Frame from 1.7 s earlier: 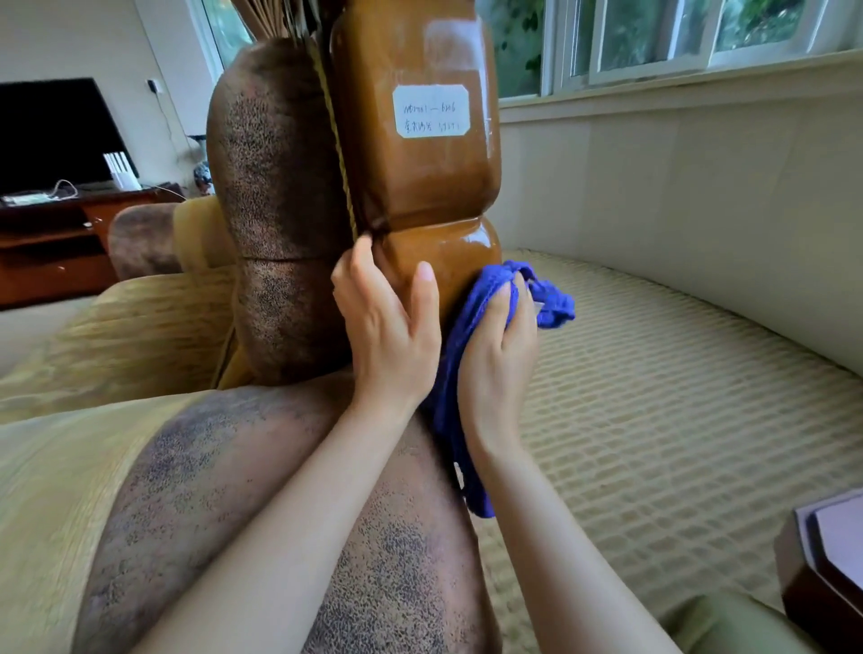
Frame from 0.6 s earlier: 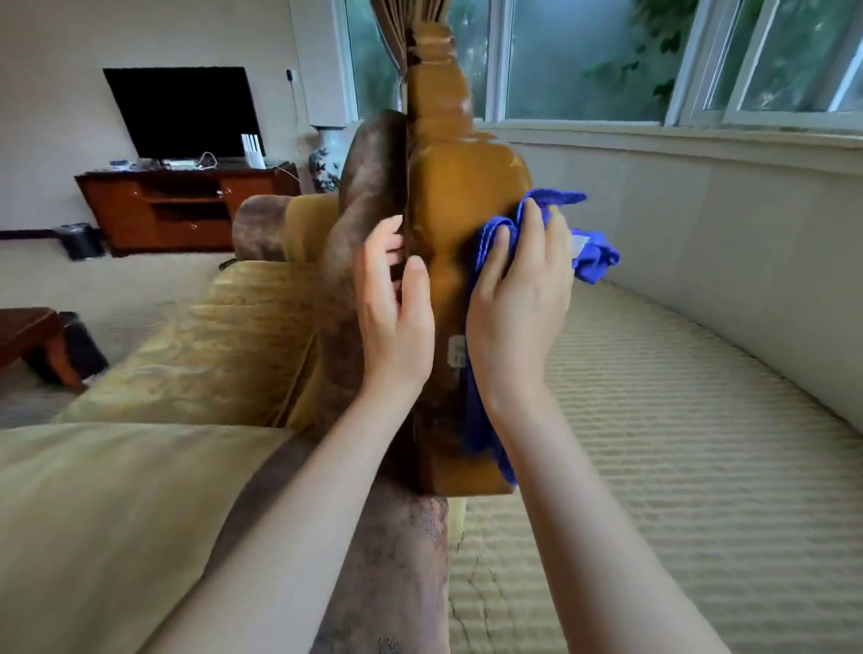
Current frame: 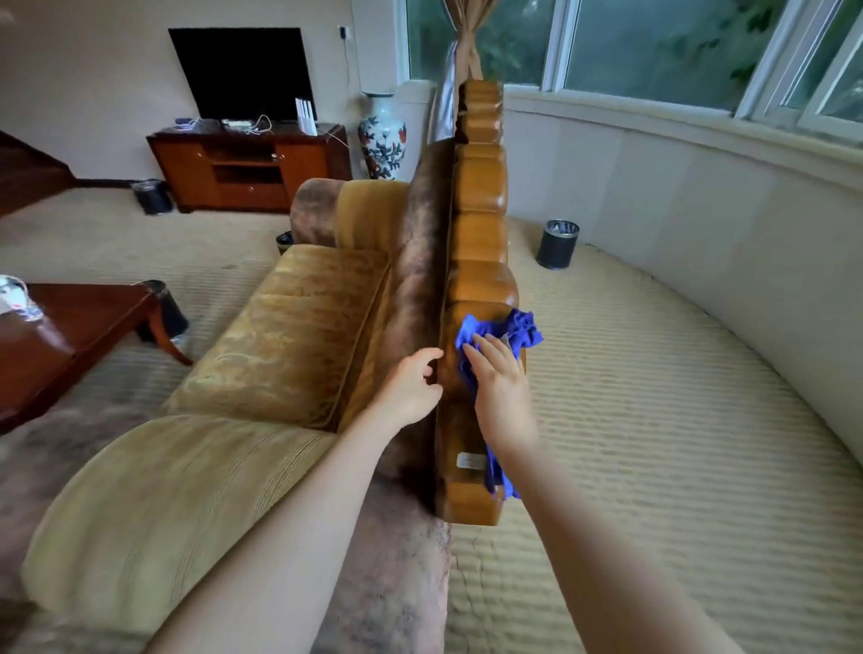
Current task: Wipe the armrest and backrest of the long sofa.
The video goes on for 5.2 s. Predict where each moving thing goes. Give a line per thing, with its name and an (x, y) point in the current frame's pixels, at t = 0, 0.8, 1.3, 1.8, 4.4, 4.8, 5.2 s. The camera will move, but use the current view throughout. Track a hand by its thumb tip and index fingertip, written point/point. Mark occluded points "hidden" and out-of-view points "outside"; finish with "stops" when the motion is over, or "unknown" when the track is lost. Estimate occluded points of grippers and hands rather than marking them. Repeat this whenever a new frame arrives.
blue cleaning cloth: (502, 344) (45, 566) hidden hidden hidden hidden hidden
left hand: (435, 387)/(441, 349) outside/(23, 509) unknown
right hand: (482, 380)/(470, 352) (1, 375)/outside unknown

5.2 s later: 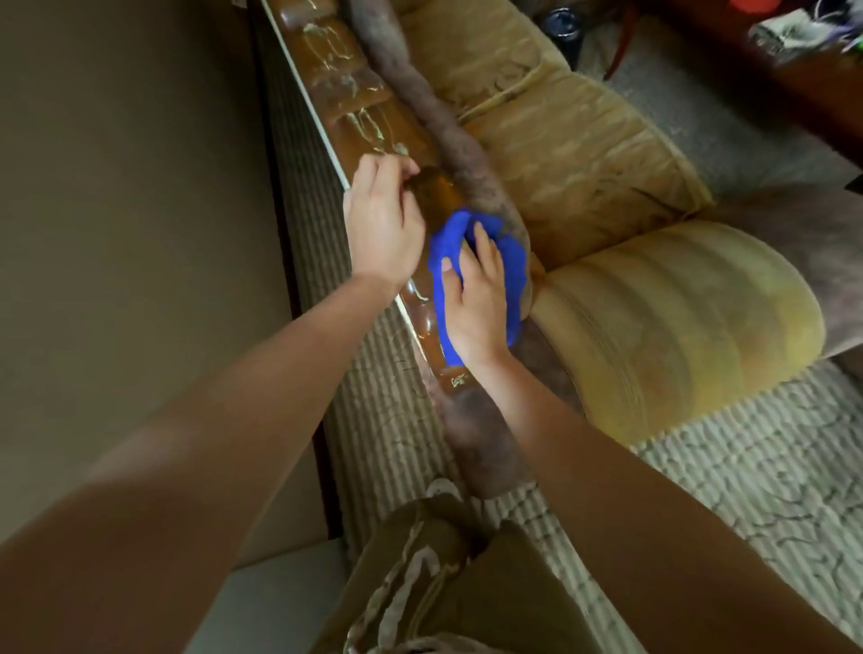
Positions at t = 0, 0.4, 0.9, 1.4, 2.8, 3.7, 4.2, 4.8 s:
blue cleaning cloth: (477, 270) (471, 315) (481, 299) (455, 312) (486, 326) (477, 371) (463, 378) (447, 376)
left hand: (401, 198)/(414, 181) (399, 202)/(409, 168) (478, 227)/(497, 213) (489, 230)/(509, 226) (499, 269)/(481, 271) (498, 301)/(477, 291) (498, 304)/(493, 297) (398, 346)/(498, 329)
right hand: (446, 262)/(458, 237) (492, 268)/(495, 270) (511, 262)/(497, 266) (461, 291)/(461, 293) (509, 306)/(490, 312) (474, 365)/(469, 358) (466, 365)/(463, 355) (454, 384)/(443, 364)

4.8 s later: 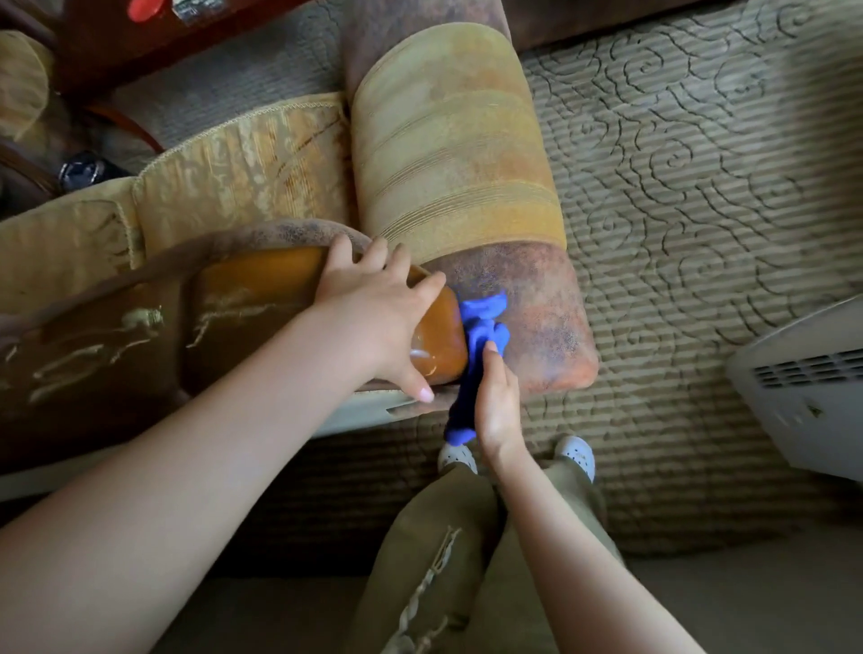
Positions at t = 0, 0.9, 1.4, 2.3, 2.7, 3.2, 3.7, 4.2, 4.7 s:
blue cleaning cloth: (476, 353) (475, 395) (459, 393) (410, 407) (453, 393) (404, 414) (466, 401) (415, 415) (327, 428)
left hand: (439, 394)/(446, 262) (427, 380)/(452, 277) (428, 383)/(440, 293) (428, 388)/(439, 302) (430, 385)/(439, 303) (430, 389)/(445, 300) (426, 384)/(438, 306) (442, 375)/(448, 294) (239, 194)/(233, 120)
right hand: (490, 345)/(458, 356) (496, 342)/(467, 347) (495, 351)/(475, 346) (429, 391)/(433, 375) (474, 374)/(483, 356) (420, 398)/(433, 381) (488, 332)/(466, 327) (456, 376)/(452, 357) (409, 348)/(391, 338)

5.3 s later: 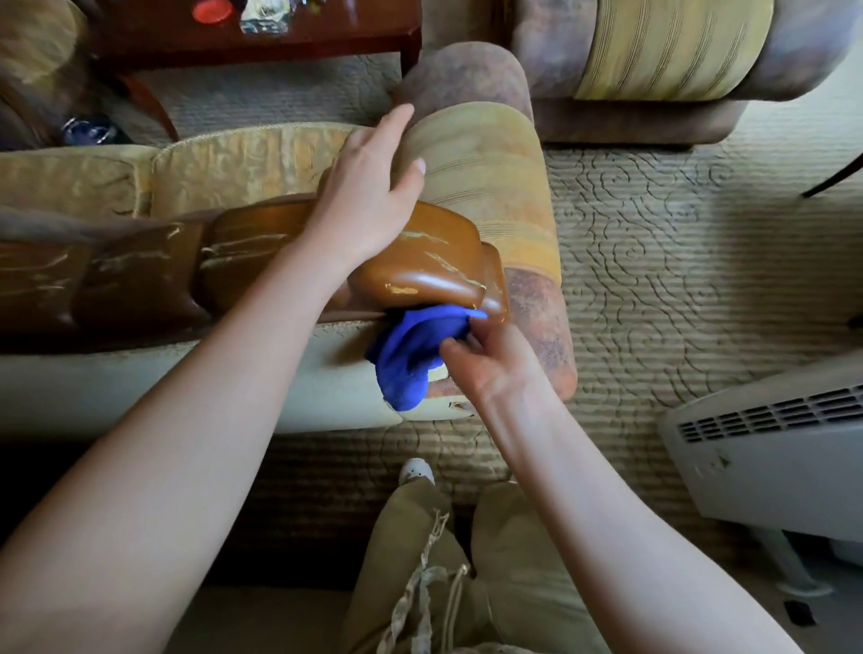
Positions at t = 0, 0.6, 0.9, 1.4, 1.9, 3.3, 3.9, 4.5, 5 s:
blue cleaning cloth: (415, 351) (500, 309) (501, 308) (457, 342) (506, 308) (446, 350) (502, 316) (466, 223) (495, 265)
left hand: (418, 154)/(407, 94) (390, 179)/(396, 165) (388, 187)/(398, 176) (390, 186)/(398, 185) (390, 186)/(397, 188) (390, 186)/(398, 202) (396, 189)/(395, 190) (403, 186)/(400, 202) (393, 185)/(379, 177)
right hand: (461, 325)/(465, 300) (490, 243)/(466, 228) (487, 296)/(486, 268) (484, 320)/(487, 278) (482, 185)/(460, 217) (466, 334)/(466, 330) (487, 226)/(480, 217) (415, 189)/(408, 181) (413, 223)/(429, 227)

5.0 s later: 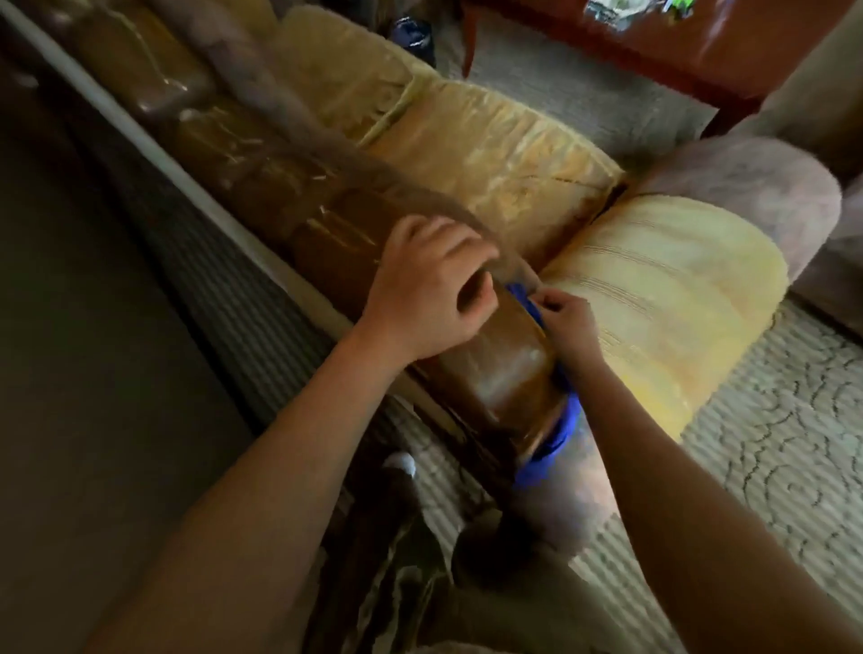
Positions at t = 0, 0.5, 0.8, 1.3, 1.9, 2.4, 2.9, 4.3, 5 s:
blue cleaning cloth: (556, 405) (552, 397) (557, 444) (552, 459) (562, 366) (428, 261) (468, 335) (473, 271) (519, 322)
left hand: (489, 273)/(491, 253) (421, 324)/(384, 312) (419, 324)/(390, 314) (415, 328)/(389, 317) (409, 329)/(389, 312) (313, 259)/(322, 239) (418, 217)/(450, 213) (480, 255)/(461, 260) (518, 283)/(491, 291)
right hand: (520, 303)/(525, 320) (555, 360)/(525, 366) (556, 384)/(527, 389) (536, 385)/(515, 400) (559, 358)/(544, 345) (441, 270)/(452, 237) (419, 320)/(427, 282) (517, 263)/(493, 263) (542, 301)/(517, 328)

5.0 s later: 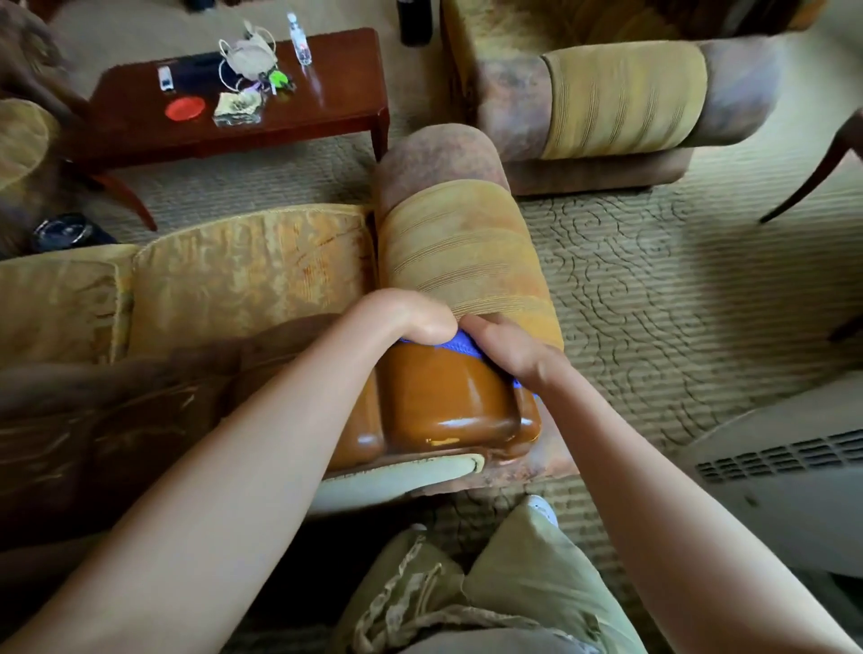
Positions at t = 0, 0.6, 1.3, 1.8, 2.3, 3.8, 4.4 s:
blue cleaning cloth: (456, 345) (448, 331) (568, 354) (549, 408) (457, 460) (476, 468) (447, 480)
left hand: (432, 323)/(428, 344) (431, 323)/(432, 335) (486, 334)/(486, 299) (469, 376)/(457, 332) (474, 371)/(443, 329) (449, 382)/(501, 360) (503, 390)/(531, 332)
right hand: (456, 319)/(457, 351) (462, 318)/(454, 342) (573, 368)/(548, 360) (548, 414)/(546, 405) (428, 462)/(447, 446) (466, 458)/(478, 453) (454, 469)/(455, 454)

